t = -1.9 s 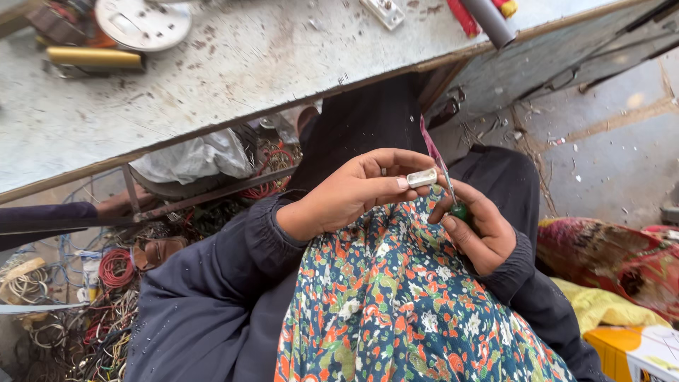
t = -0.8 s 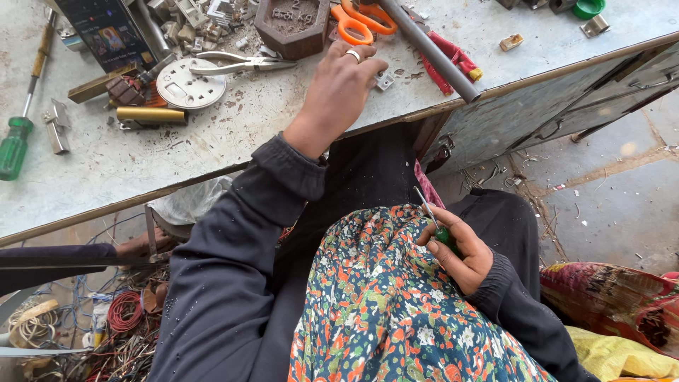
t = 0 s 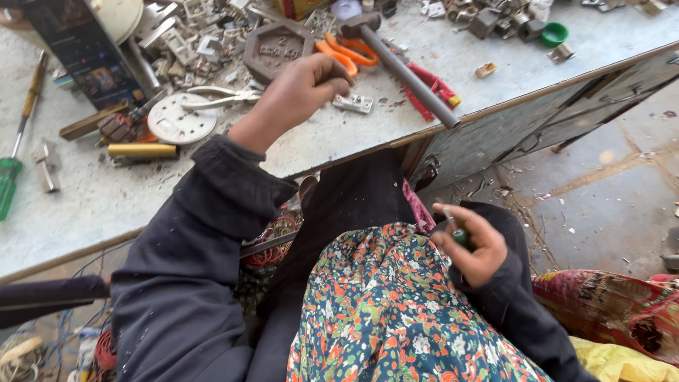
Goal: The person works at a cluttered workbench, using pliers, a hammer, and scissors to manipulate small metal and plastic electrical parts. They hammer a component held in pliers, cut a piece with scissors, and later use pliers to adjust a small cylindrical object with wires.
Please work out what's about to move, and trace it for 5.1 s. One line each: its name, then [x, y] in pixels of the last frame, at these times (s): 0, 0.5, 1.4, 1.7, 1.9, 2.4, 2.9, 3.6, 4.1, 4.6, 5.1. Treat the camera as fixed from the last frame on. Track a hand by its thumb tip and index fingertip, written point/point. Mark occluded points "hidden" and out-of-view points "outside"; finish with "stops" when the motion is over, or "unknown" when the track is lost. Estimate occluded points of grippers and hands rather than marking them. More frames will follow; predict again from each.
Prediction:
small green-handled screwdriver: [456, 231] [417, 88] [375, 55] [378, 54] outside outside outside [461, 11] [416, 188] [409, 289] [393, 300]
white rectangular socket module: [353, 103] [352, 93] [349, 76] [355, 77] [353, 78] [363, 71] [365, 55] [344, 66] [356, 201] [355, 273] [306, 296]
left hand: [345, 88]/[345, 82] [380, 96]/[392, 81] [347, 97]/[342, 69] [348, 98]/[344, 71] [347, 101]/[345, 77] [357, 98]/[352, 76] [363, 86]/[356, 66] [357, 90]/[364, 64] [363, 212]/[377, 184] [361, 258]/[376, 256] [310, 259]/[341, 272]
right hand: [438, 238]/[439, 205] [404, 101]/[402, 86] [376, 57]/[357, 49] [383, 57]/[368, 47] outside outside outside [429, 18]/[427, 3] [394, 198]/[393, 189] [382, 298]/[389, 264] [379, 317]/[383, 288]

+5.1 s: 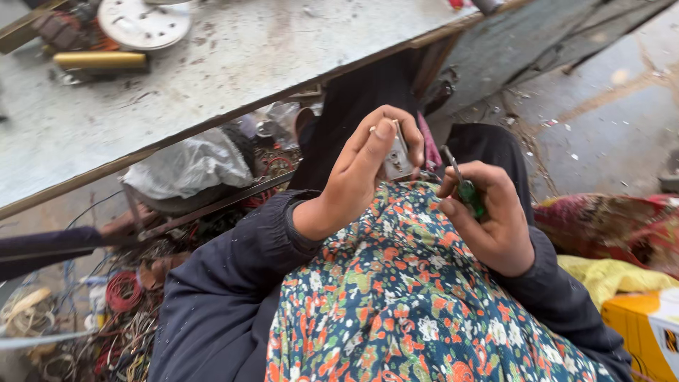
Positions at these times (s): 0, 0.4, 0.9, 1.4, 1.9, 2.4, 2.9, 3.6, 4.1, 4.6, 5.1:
small green-handled screwdriver: [462, 184] [443, 179] [463, 158] outside outside outside stops
white rectangular socket module: [395, 152] [385, 141] [417, 118] outside outside outside outside outside outside outside outside
left hand: [385, 123]/[417, 142] [370, 113]/[406, 111] [411, 114]/[404, 96] outside outside outside outside outside outside outside outside
right hand: [443, 204]/[453, 169] [439, 196]/[436, 170] [461, 174]/[457, 143] outside outside outside outside outside outside outside outside

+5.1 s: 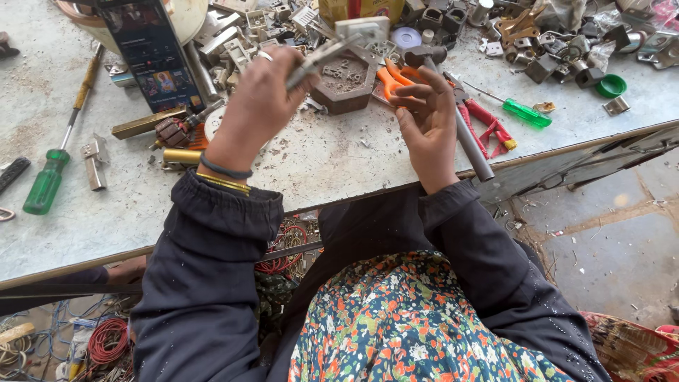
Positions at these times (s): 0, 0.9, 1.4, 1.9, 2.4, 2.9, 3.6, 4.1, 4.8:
white rectangular socket module: [362, 30] [340, 62] [338, 62] [341, 56] [341, 56] [339, 57] [337, 65] [340, 69] [334, 61]
silver metal pliers: [318, 56] [271, 92] [263, 88] [269, 83] [279, 84] [284, 81] [274, 81] [268, 80] [266, 84]
dark metal hammer: [460, 122] [448, 88] [419, 35] [489, 16] [445, 59] [377, 69] [403, 83] [413, 44] [397, 80]
left hand: [314, 89]/[300, 81] [270, 76]/[276, 74] [270, 73]/[275, 76] [271, 69]/[280, 68] [272, 71]/[279, 71] [271, 72]/[277, 76] [269, 53]/[278, 56] [281, 57]/[284, 56] [297, 84]/[278, 60]
right hand: [400, 112]/[421, 70] [466, 110]/[472, 60] [421, 94]/[439, 44] [453, 64]/outside [441, 74]/[447, 36] [416, 85]/[427, 24] [413, 123]/[422, 72] [418, 83]/[424, 33] [405, 121]/[413, 74]

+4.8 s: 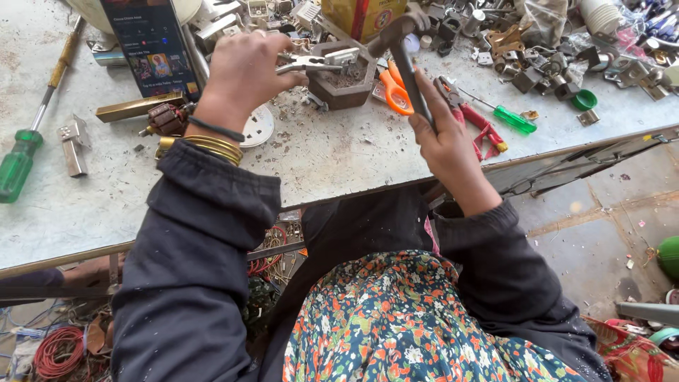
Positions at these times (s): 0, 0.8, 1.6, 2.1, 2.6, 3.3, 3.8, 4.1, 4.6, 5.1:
white rectangular socket module: [342, 57] [341, 61] [338, 47] [337, 56] [337, 58] [339, 57] [339, 54] [343, 19] outside hidden
silver metal pliers: [304, 65] [308, 65] [308, 52] [309, 62] [307, 64] [311, 65] [309, 62] [307, 37] [329, 38] [329, 36]
dark metal hammer: [410, 80] [387, 63] [385, 48] [396, 36] [447, 36] [406, 38] [407, 59] [434, 68] [430, 62] [444, 77]
left hand: [303, 77]/[285, 52] [310, 80]/[283, 75] [306, 69]/[282, 75] [305, 71]/[287, 78] [305, 76]/[286, 82] [309, 77]/[289, 83] [307, 75]/[286, 78] [305, 53]/[292, 76] [311, 44]/[326, 83] [309, 38]/[329, 72]
right hand: [412, 121]/[422, 76] [403, 100]/[409, 57] [412, 84]/[418, 38] [412, 77]/[417, 39] [428, 67]/[434, 25] [416, 83]/[421, 36] [416, 98]/[424, 52] [439, 100]/[445, 64] [452, 80]/[443, 61] [465, 106]/[464, 96]

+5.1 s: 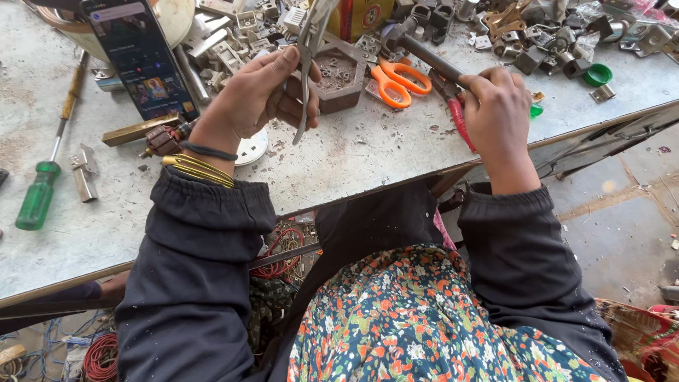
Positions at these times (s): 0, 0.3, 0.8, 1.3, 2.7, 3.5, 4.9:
white rectangular socket module: hidden hidden hidden [341, 9] outside [333, 7] [308, 43]
silver metal pliers: [308, 42] [294, 38] [305, 43] [318, 53] [308, 41] [336, 64] [286, 43]
dark metal hammer: [440, 66] [449, 65] [459, 70] stops
orange-handled scissors: [382, 69] [382, 69] [382, 69] [392, 73] [407, 100] [407, 104] [395, 141]
left hand: [287, 48]/[313, 78] [273, 37]/[306, 60] [293, 50]/[313, 74] [309, 63]/[321, 89] [288, 48]/[313, 81] [319, 71]/[334, 99] [314, 60]/[308, 53]
right hand: [466, 93]/[465, 82] [481, 100]/[478, 93] [406, 98]/[407, 83] [398, 105]/[413, 82] [407, 141]/[416, 117] [405, 145]/[415, 125] [406, 179]/[411, 156]

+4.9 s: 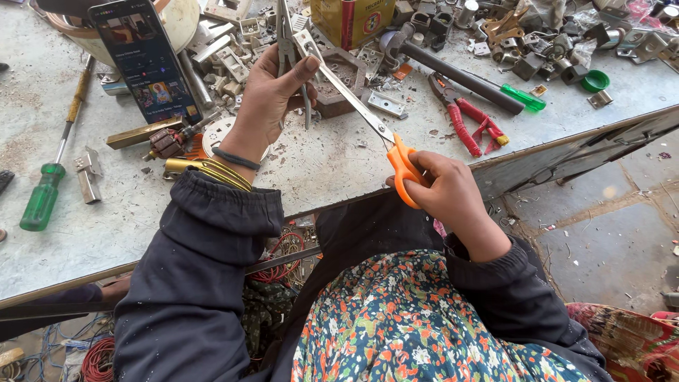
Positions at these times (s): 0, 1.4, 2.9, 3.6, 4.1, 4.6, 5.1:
white rectangular socket module: [308, 48] [319, 55] [316, 67] [316, 71] [298, 59] [292, 44] [297, 34]
silver metal pliers: [286, 48] [301, 50] [304, 58] [305, 56] [284, 54] [286, 82] [304, 94]
orange-handled scissors: [392, 140] [397, 147] [403, 135] [409, 136] [431, 122] [422, 90] [412, 94]
left hand: [313, 64]/[308, 57] [318, 74]/[320, 65] [308, 59]/[317, 72] [311, 62]/[317, 72] [295, 53]/[300, 57] [291, 44]/[290, 26] [287, 39]/[299, 20]
right hand: [404, 179]/[409, 158] [407, 189]/[413, 176] [412, 179]/[423, 156] [421, 177]/[430, 154] [439, 158]/[450, 144] [436, 120]/[449, 101] [339, 154]/[339, 122]

